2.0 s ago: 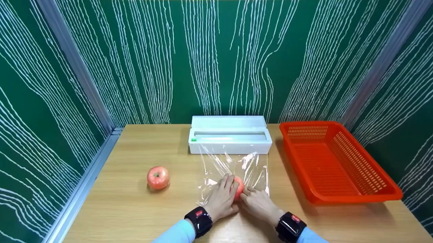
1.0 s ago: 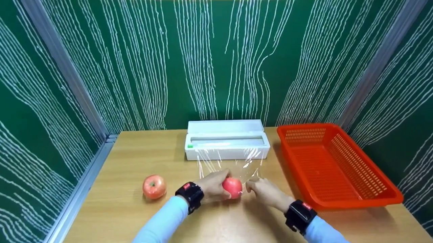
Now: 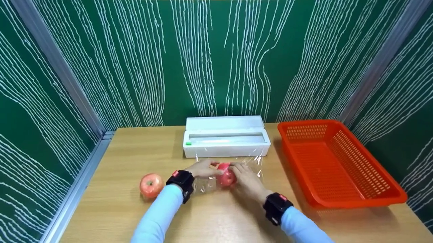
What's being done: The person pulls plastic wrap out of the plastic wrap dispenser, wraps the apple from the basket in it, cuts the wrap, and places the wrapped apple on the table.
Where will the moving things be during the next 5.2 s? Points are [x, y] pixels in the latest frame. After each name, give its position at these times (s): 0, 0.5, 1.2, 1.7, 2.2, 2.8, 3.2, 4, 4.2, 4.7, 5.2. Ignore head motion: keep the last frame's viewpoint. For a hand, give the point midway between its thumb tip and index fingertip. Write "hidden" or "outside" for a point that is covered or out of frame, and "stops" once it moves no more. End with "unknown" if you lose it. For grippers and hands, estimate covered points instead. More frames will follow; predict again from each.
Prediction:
red apple: [226, 175] [225, 167] [227, 158] [228, 159] [229, 157] [227, 154] stops
clear plastic wrap sheet: [229, 170] [226, 164] [228, 157] [228, 158] [229, 155] [227, 152] stops
left hand: [231, 166] [226, 156] [236, 160] [238, 160] [237, 157] [235, 156] [235, 155] [234, 153] stops
right hand: [239, 174] [238, 166] [238, 156] [239, 161] [239, 158] [239, 156] stops

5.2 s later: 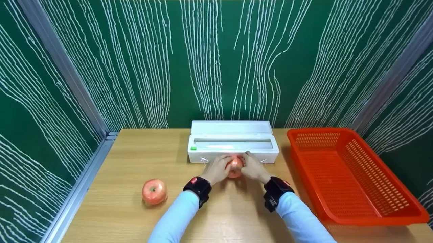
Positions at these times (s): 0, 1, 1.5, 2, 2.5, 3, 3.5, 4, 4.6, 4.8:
red apple: [234, 167] [232, 170] [226, 159] stops
clear plastic wrap sheet: [234, 165] [230, 169] [209, 146] stops
left hand: [242, 159] [212, 145] [208, 150] [204, 149] [202, 147] [205, 150] [205, 149] [210, 149] stops
right hand: [246, 160] [241, 156] [224, 148] [198, 150] [203, 148] [211, 147] [216, 147] [216, 149] [220, 147] [225, 148]

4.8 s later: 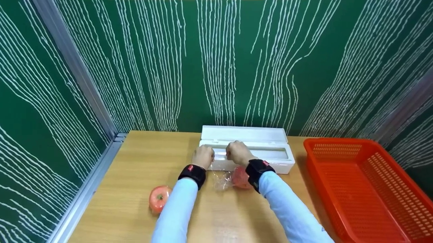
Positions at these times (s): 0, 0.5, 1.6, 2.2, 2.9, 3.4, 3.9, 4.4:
right hand: [237, 156] [244, 157] [263, 156] [277, 159] [279, 158] [284, 157] [298, 156] [285, 162]

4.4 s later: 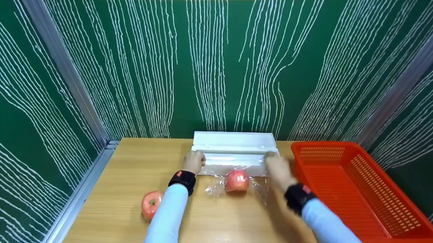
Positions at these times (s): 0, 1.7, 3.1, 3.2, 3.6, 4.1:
red apple: [236, 182] [238, 182] [248, 198] [247, 199] [245, 199] [248, 202]
clear plastic wrap sheet: [236, 180] [243, 181] [247, 196] [246, 196] [245, 197] [249, 200]
left hand: [212, 161] [246, 180] [214, 182] [212, 183] [226, 183] [225, 187]
right hand: [273, 164] [250, 199] [262, 198] [262, 198] [259, 198] [263, 198]

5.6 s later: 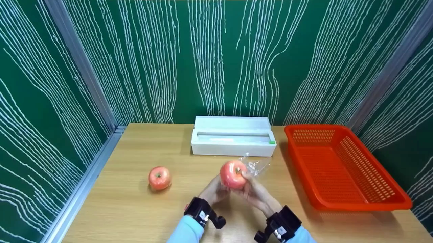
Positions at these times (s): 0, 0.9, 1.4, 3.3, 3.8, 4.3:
red apple: [233, 175] [233, 175] [230, 175] [239, 186] [238, 185] [233, 182]
clear plastic wrap sheet: [239, 171] [240, 172] [238, 173] [239, 186] [238, 185] [233, 182]
right hand: [248, 169] [246, 173] [249, 171] [258, 166] unknown

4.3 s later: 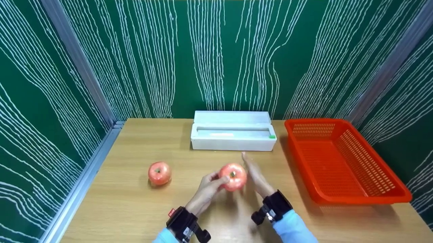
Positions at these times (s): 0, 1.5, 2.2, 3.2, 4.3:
red apple: [233, 177] [231, 172] [229, 175] [236, 176] [186, 179]
clear plastic wrap sheet: [233, 177] [231, 172] [229, 175] [236, 176] [186, 179]
left hand: [238, 174] [232, 163] [231, 164] [242, 174] [198, 178]

